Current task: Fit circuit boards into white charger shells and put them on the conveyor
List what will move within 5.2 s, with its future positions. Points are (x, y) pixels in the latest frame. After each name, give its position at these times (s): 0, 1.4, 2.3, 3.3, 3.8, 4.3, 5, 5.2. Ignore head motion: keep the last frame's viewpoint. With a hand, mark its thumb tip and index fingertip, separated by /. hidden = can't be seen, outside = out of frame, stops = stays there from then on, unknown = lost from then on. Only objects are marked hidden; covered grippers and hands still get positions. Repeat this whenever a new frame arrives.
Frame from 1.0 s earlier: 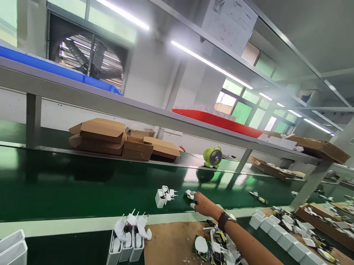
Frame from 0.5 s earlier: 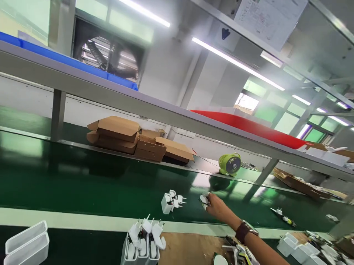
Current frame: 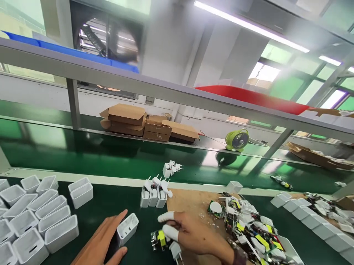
circuit board with yellow tape and plug: (160, 239) (153, 216) (142, 225) (141, 226) (141, 226) (143, 228) (148, 234) (144, 229)
white charger shell: (127, 229) (130, 221) (132, 227) (131, 229) (130, 228) (131, 230) (141, 239) (141, 231)
left hand: (118, 243)/(125, 211) (119, 227)/(131, 213) (129, 232)/(133, 203) (127, 236)/(134, 205) (126, 235)/(134, 205) (127, 237)/(134, 206) (140, 249)/(142, 207) (134, 236)/(141, 207)
right hand: (165, 228)/(159, 226) (160, 229)/(160, 206) (157, 243)/(147, 217) (156, 241)/(144, 215) (155, 244)/(145, 215) (157, 242)/(145, 215) (142, 263)/(148, 217) (153, 233)/(147, 210)

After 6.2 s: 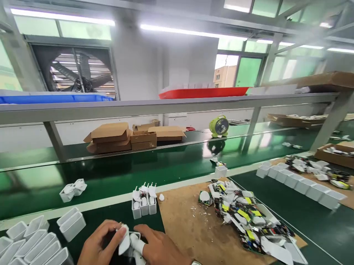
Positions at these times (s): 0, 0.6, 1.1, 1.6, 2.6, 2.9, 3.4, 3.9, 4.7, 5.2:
circuit board with yellow tape and plug: (126, 243) (128, 232) (124, 233) (126, 229) (129, 229) (129, 229) (126, 201) stops
white charger shell: (127, 249) (128, 242) (125, 240) (127, 236) (132, 235) (125, 233) (127, 208) stops
circuit board with yellow tape and plug: (220, 164) (220, 164) (220, 164) (220, 164) (220, 164) (220, 164) (220, 164) (220, 164) (173, 173) hidden
left hand: (126, 225)/(127, 231) (124, 212)/(129, 213) (120, 232)/(128, 214) (113, 235)/(119, 212) (135, 250)/(122, 219) (128, 245)/(122, 214) (129, 214)/(120, 191) (77, 216)/(75, 218) unknown
right hand: (141, 264)/(131, 243) (150, 244)/(136, 236) (147, 242)/(133, 238) (148, 240)/(127, 234) (139, 225)/(129, 230) (138, 232)/(133, 223) (155, 206)/(155, 193) (153, 224)/(143, 213) (172, 186)/(171, 176) unknown

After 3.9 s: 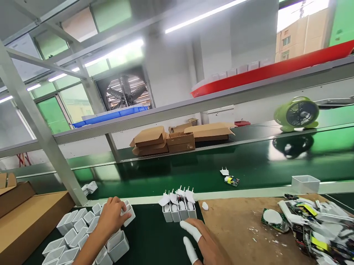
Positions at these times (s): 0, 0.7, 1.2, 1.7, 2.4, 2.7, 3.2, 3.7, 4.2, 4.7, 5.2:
circuit board with yellow tape and plug: (232, 181) (219, 184) hidden hidden (179, 256) (180, 255) (172, 229) (171, 237) (173, 239) (173, 238) (171, 244)
white charger shell: (128, 216) hidden hidden (174, 244) (168, 242) (168, 245) (170, 245) (169, 248) (170, 250) (169, 250) (175, 257)
right hand: (196, 240)/(183, 224) (219, 200)/(216, 187) unknown

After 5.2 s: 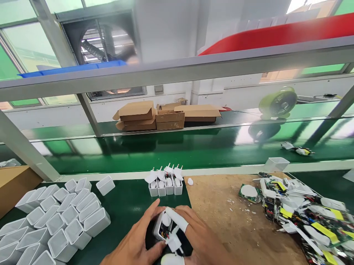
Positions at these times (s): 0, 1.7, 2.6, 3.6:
circuit board with yellow tape and plug: (165, 228) (168, 210) (165, 216) (161, 200)
white charger shell: (161, 227) (169, 217) (165, 222) (158, 206)
left hand: (161, 239)/(158, 201) (131, 193)/(142, 197) (151, 209)/(153, 205) (151, 215)/(146, 190)
right hand: (171, 245)/(164, 223) (172, 218)/(155, 212) (169, 227)/(158, 217) (168, 218)/(166, 210)

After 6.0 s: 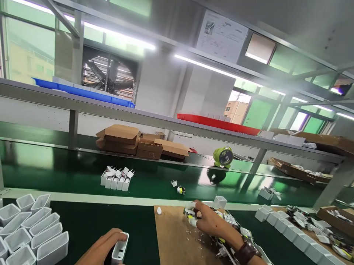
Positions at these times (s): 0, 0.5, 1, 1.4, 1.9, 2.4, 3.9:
circuit board with yellow tape and plug: (181, 190) (176, 188) (155, 194) (142, 227) (141, 227) (143, 219) (136, 230)
white charger shell: hidden hidden (122, 231) (116, 235) (116, 237) (118, 238) (121, 240)
green circuit board with white pad: (191, 216) (181, 217) stops
right hand: (192, 221)/(190, 217) (174, 191)/(175, 189) (156, 199)/(153, 189) (146, 236)/(144, 214) (150, 240)/(146, 214) (148, 236)/(146, 216) (143, 251)/(135, 242)

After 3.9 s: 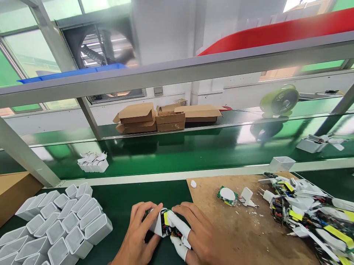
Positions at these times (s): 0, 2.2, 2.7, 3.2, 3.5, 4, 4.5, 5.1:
circuit board with yellow tape and plug: (168, 222) (158, 214) (158, 221) (160, 219) (161, 220) (163, 220) (169, 223) (167, 197)
white charger shell: (158, 222) (164, 218) (163, 225) (165, 223) (167, 223) (167, 223) (169, 224) (166, 199)
left hand: (151, 226)/(163, 205) (145, 198)/(150, 205) (153, 213)/(158, 202) (166, 233)/(162, 210) (167, 235)/(157, 203) (165, 232)/(159, 200) (159, 231)/(167, 214) (165, 206)/(166, 195)
right hand: (184, 235)/(172, 226) (180, 218)/(167, 210) (176, 227)/(161, 217) (172, 230)/(163, 219) (175, 216)/(164, 218) (175, 228)/(168, 216) (174, 233)/(168, 221) (173, 232)/(170, 216)

